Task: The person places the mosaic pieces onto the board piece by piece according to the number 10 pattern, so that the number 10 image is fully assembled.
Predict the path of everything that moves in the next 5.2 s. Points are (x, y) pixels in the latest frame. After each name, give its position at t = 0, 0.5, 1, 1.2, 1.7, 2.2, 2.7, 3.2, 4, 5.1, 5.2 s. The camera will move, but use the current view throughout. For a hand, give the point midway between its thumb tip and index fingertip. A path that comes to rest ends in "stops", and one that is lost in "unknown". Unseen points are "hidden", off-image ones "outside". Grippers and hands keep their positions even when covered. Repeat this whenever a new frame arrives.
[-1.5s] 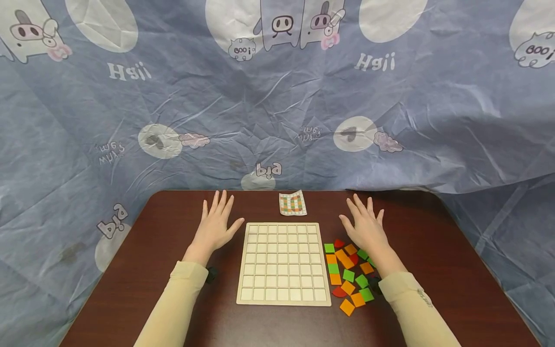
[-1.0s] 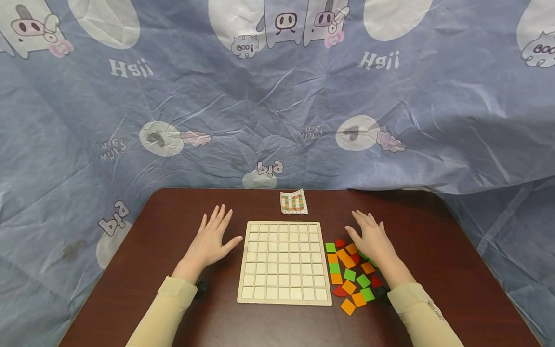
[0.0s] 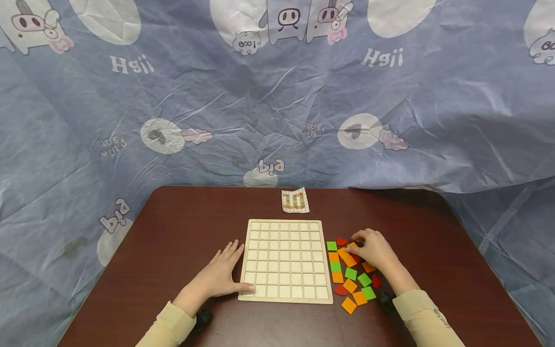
orange square tile: (352, 246) (351, 245) (351, 245) (350, 242) (314, 229) (269, 228) (255, 233) stops
right hand: (356, 245) (357, 246) (357, 248) (356, 245) (321, 229) (275, 227) (261, 231) (261, 234) (300, 221) (370, 249) (370, 251)

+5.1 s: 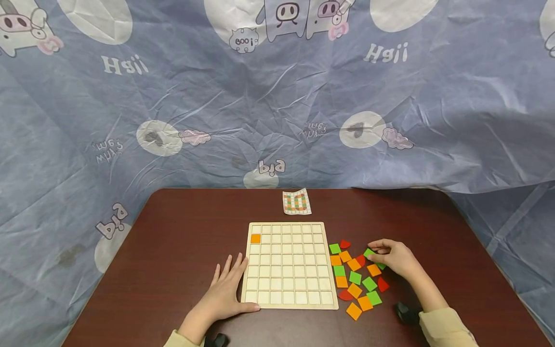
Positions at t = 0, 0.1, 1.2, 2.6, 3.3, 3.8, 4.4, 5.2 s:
green square tile: (369, 254) (370, 253) (368, 249) (274, 230) (266, 237) stops
right hand: (374, 252) (375, 254) (374, 251) (280, 229) (271, 235) (272, 238) (289, 227) (364, 236)

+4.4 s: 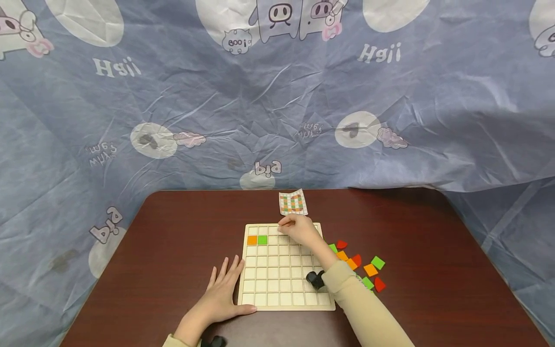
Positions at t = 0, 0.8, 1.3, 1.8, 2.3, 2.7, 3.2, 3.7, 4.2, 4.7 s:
green square tile: (378, 262) (378, 262) (378, 262) (378, 261) (379, 261) (376, 261) (350, 246) (304, 243) (271, 244) (264, 247)
right hand: (285, 228) (360, 236) (382, 257) (383, 261) (384, 262) (381, 263) (357, 247) (310, 240) (278, 243) (269, 245)

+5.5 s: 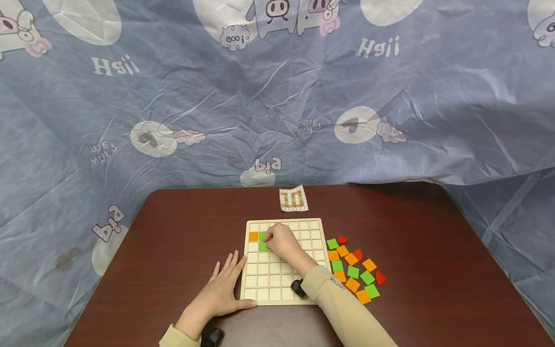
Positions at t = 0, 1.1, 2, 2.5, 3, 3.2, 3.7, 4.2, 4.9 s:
orange square tile: (343, 251) (343, 251) (343, 251) (343, 251) (342, 251) (342, 252) (344, 252) (325, 241) (274, 246)
right hand: (270, 244) (292, 234) (348, 243) (349, 252) (348, 253) (348, 253) (350, 252) (330, 241) (280, 245)

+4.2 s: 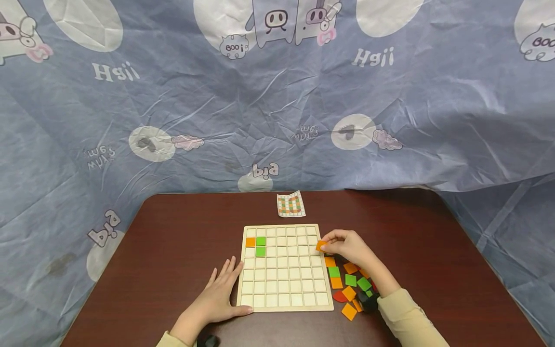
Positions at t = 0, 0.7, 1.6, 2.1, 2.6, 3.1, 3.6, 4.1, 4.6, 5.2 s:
orange square tile: (322, 246) (271, 251) (260, 261) stops
right hand: (327, 246) (277, 250) (265, 260) (266, 261) (286, 245) (327, 236) (332, 247) (333, 252) (334, 256) (326, 248)

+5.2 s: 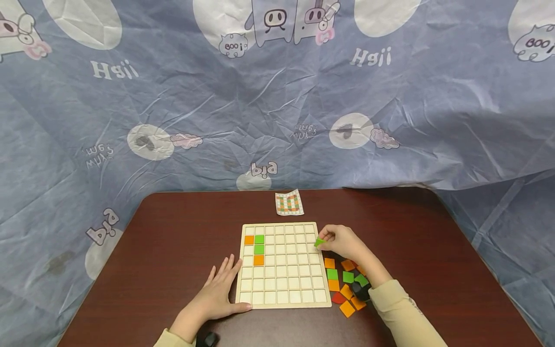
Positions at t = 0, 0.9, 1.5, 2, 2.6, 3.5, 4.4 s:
green square tile: (319, 242) (268, 254) (259, 267) stops
right hand: (324, 245) (273, 255) (264, 266) (263, 270) (265, 269) (324, 247) (335, 266)

